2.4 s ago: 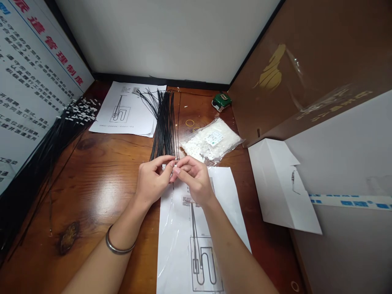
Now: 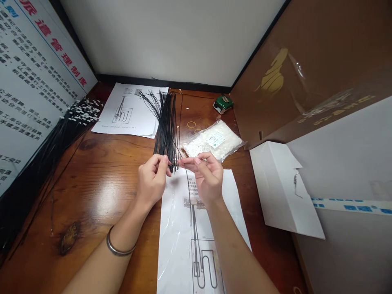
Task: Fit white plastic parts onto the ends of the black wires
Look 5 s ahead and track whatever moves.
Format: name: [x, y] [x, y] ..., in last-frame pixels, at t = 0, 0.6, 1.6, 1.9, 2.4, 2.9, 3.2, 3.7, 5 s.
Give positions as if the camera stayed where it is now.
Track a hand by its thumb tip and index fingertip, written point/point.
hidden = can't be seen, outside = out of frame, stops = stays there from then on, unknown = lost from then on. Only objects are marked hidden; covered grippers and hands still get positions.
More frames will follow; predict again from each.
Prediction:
thin black wire: [186, 167] [170, 188] [152, 217] [152, 218] [151, 219] [151, 217] [151, 219] [149, 221] [144, 224]
small white plastic connector: [197, 158] [191, 160] [181, 169] [188, 159] [176, 169] [176, 164] [179, 163] stops
left hand: [168, 159]/[170, 165] [176, 171]/[176, 172] [172, 160]/[171, 158] [176, 168]/[177, 166] [175, 163]/[179, 161] [176, 162]/[176, 164] [177, 164]/[179, 165] [176, 162]/[178, 165] [178, 164]/[179, 166]
right hand: [194, 158]/[197, 161] [189, 161]/[190, 164] [180, 170]/[181, 174] [188, 161]/[188, 163] [174, 171]/[176, 173] [175, 167]/[177, 170] [177, 165]/[178, 167] [176, 165]/[178, 167] [182, 162]/[181, 165]

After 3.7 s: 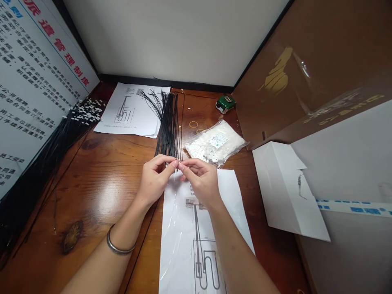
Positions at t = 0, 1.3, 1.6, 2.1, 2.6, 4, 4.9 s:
thin black wire: [151, 220] [147, 223] [144, 226] [143, 228] [143, 228] [146, 229] [143, 231]

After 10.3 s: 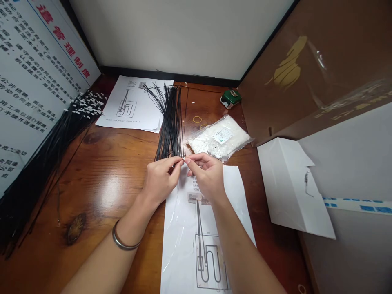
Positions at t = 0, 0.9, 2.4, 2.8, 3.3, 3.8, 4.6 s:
thin black wire: [148, 224] [148, 223] [147, 225] [147, 225] [149, 223] [155, 221] [158, 221]

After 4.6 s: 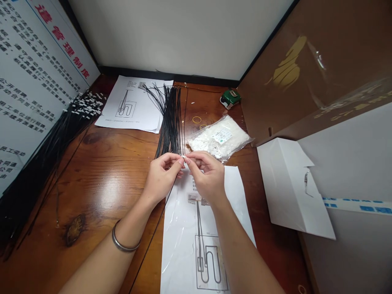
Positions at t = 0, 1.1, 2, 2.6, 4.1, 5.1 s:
thin black wire: [157, 222] [158, 222] [94, 184] hidden hidden hidden
small white plastic connector: [184, 158] [185, 158] [142, 142] hidden hidden hidden
thin black wire: hidden hidden hidden hidden [174, 138] [171, 161]
left hand: [186, 159]/[184, 162] [186, 160]/[184, 164] [128, 157]/[131, 155] [156, 156]/[157, 157] [178, 178]/[171, 171] [170, 164]/[170, 174]
right hand: [186, 159]/[185, 160] [187, 160]/[185, 159] [218, 152]/[216, 153] [213, 154]/[213, 150] [181, 162]/[178, 161] [172, 210]/[165, 206]

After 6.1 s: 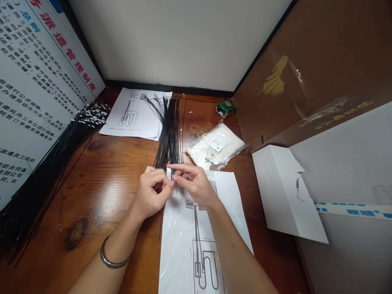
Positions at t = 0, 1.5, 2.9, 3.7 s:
thin black wire: [168, 175] [168, 204] [153, 224] [145, 226]
left hand: [173, 181]/[166, 195] [175, 183]/[169, 193] [177, 182]/[175, 190] [177, 176]/[177, 180]
right hand: [172, 177]/[166, 169] [176, 178]/[171, 168] [185, 165]/[185, 167] [180, 171]/[179, 170]

